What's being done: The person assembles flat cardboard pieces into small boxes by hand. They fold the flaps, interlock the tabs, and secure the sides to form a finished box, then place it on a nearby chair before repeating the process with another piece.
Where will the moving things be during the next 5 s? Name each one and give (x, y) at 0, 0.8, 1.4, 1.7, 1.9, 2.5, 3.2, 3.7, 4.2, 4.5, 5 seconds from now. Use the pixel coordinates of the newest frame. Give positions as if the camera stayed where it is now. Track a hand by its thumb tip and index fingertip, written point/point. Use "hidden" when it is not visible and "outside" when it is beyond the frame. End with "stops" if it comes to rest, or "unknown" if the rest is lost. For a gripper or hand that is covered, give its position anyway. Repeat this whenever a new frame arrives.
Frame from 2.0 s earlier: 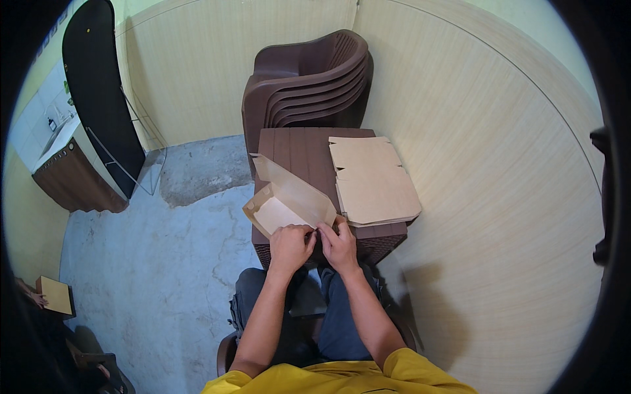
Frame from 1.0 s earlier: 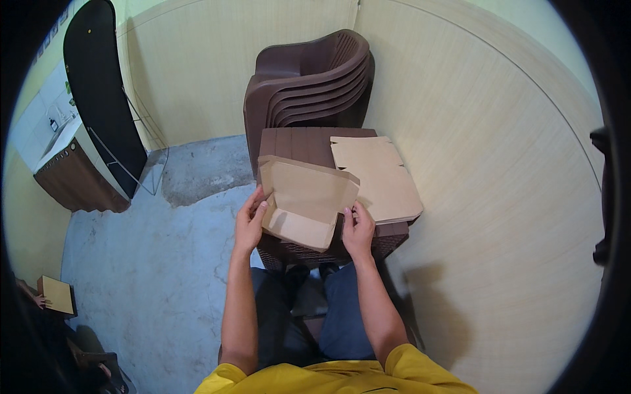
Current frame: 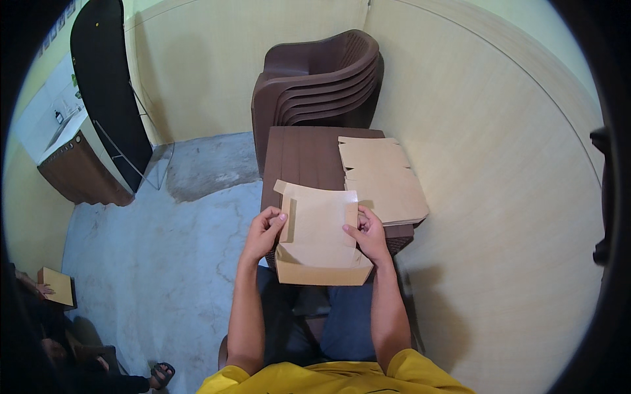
brown cardboard box: (319, 236) (319, 251) (323, 240) (320, 250) (329, 263) (330, 268) (330, 267) (332, 271) stops
left hand: (287, 216)/(283, 220) (281, 212)/(285, 225) (286, 213)/(288, 212) (296, 211)/(296, 207) (312, 218)/(308, 208) (321, 225)/(320, 214) (328, 229)/(329, 220) (330, 226)/(330, 221) (326, 227)/(327, 223) (328, 232)/(328, 224) (328, 237)/(327, 225)
right hand: (342, 224)/(346, 211) (355, 210)/(343, 220) (370, 211)/(376, 196) (346, 216)/(349, 190) (334, 211)/(337, 193) (342, 222)/(338, 217) (342, 226)/(341, 223) (342, 227)/(345, 224) (337, 232)/(335, 226) (335, 234)/(335, 228) (340, 235)/(341, 229)

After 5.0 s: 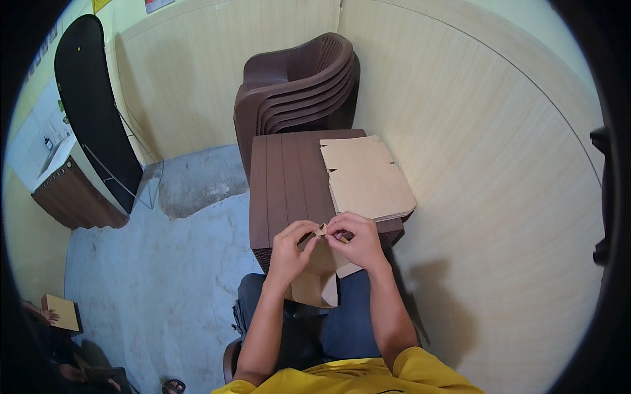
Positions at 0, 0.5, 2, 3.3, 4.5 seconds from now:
brown cardboard box: (319, 272) (322, 271) (334, 255) (345, 247) (344, 247)

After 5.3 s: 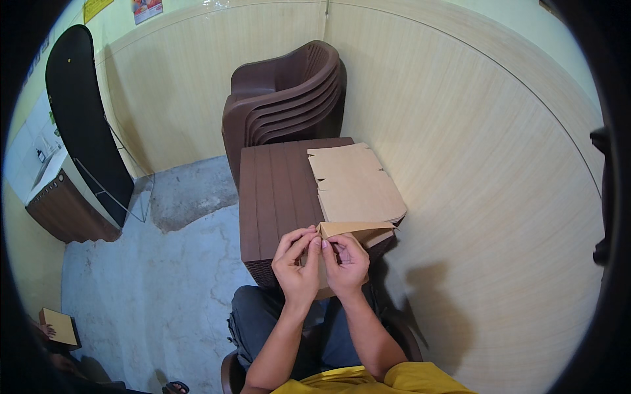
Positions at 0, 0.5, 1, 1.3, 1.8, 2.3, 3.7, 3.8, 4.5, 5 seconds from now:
brown cardboard box: (340, 251) (341, 247) (347, 251) (342, 259) (346, 258) (346, 253) (343, 255) (343, 255) (371, 262) (373, 269)
left hand: (316, 240)/(315, 231) (317, 243)/(316, 228) (315, 244)/(312, 236) (316, 246)/(314, 237) (314, 245)/(313, 237) (316, 242)/(316, 237) (323, 252)/(319, 241) (322, 253)/(318, 241) (320, 248)/(312, 220) (314, 244)/(297, 226)
right hand: (323, 242)/(326, 238) (327, 242)/(329, 238) (321, 244)/(322, 235) (322, 245)/(322, 236) (320, 246)/(320, 234) (323, 246)/(324, 236) (330, 249)/(338, 244) (330, 250)/(339, 244) (320, 248)/(337, 256) (320, 246)/(331, 261)

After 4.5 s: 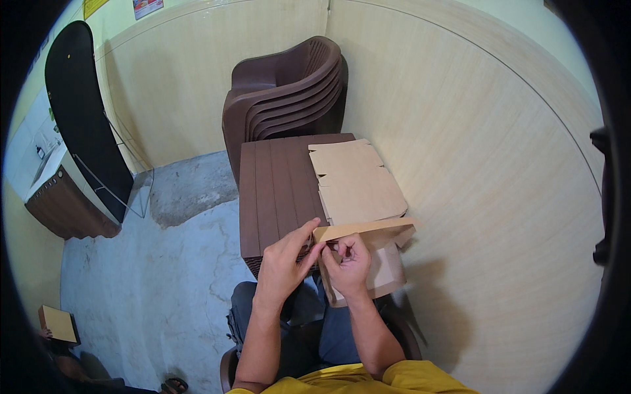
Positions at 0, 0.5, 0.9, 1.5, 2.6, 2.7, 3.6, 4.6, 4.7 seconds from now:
brown cardboard box: (373, 259) (374, 266) (368, 276) (366, 261) (328, 250) (328, 245) (315, 256) (293, 226) (294, 225)
left hand: (321, 244)/(313, 216) (315, 241)/(298, 221) (312, 240)/(295, 225) (308, 236)/(304, 225) (321, 245)/(323, 218) (322, 249)/(321, 218) (264, 247)/(254, 219) (334, 242)/(332, 228) (331, 239)/(333, 231)
right hand: (321, 245)/(338, 252) (320, 243)/(332, 258) (317, 246)/(326, 255) (313, 233)/(316, 225) (326, 237)/(323, 233) (326, 235)/(324, 231) (349, 224)/(356, 210) (338, 226)/(343, 209) (339, 224)/(347, 206)

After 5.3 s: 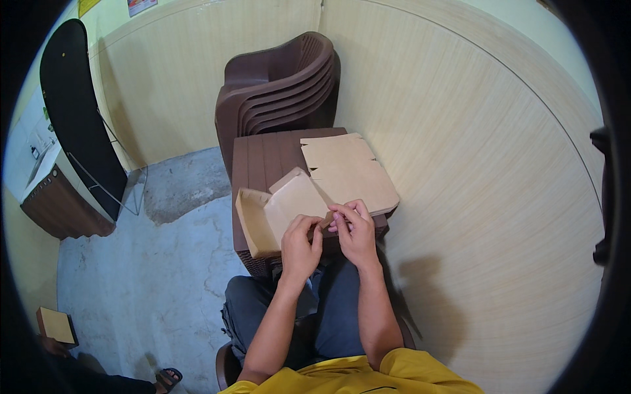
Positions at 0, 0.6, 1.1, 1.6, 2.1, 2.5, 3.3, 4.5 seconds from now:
brown cardboard box: (280, 213) (279, 203) (281, 204) (282, 202) (284, 201) (284, 200) (285, 196) (265, 215)
left hand: (319, 227)/(320, 222) (295, 250)/(292, 244) (290, 252)/(277, 245) (294, 251)/(279, 242) (297, 245)/(281, 240) (297, 242)/(281, 239) (295, 242)/(284, 236) (310, 233)/(310, 227)
right hand: (335, 214)/(330, 206) (313, 243)/(314, 238) (300, 244)/(299, 241) (304, 244)/(298, 239) (306, 244)/(300, 240) (306, 247)/(300, 240) (304, 246)/(302, 237) (313, 244)/(312, 235)

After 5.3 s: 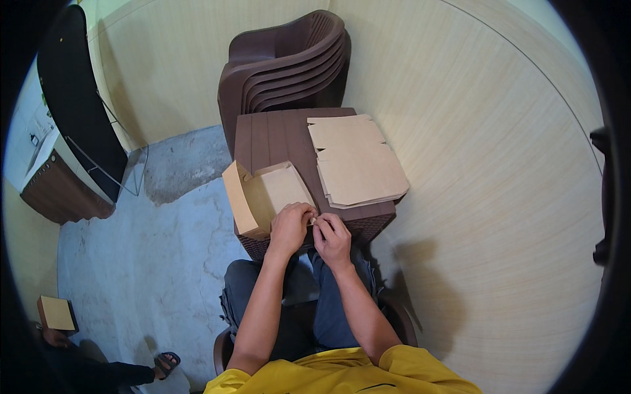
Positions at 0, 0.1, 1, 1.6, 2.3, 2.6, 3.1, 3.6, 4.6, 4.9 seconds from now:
brown cardboard box: (266, 199) (266, 199) (259, 210) (258, 211) (259, 209) (258, 206) (262, 200) (266, 200) stops
left hand: (310, 212)/(311, 213) (310, 213)/(312, 214) (310, 225)/(312, 218) (309, 226)/(312, 218) (308, 226)/(312, 219) (306, 226)/(310, 220) (302, 229)/(301, 222) stops

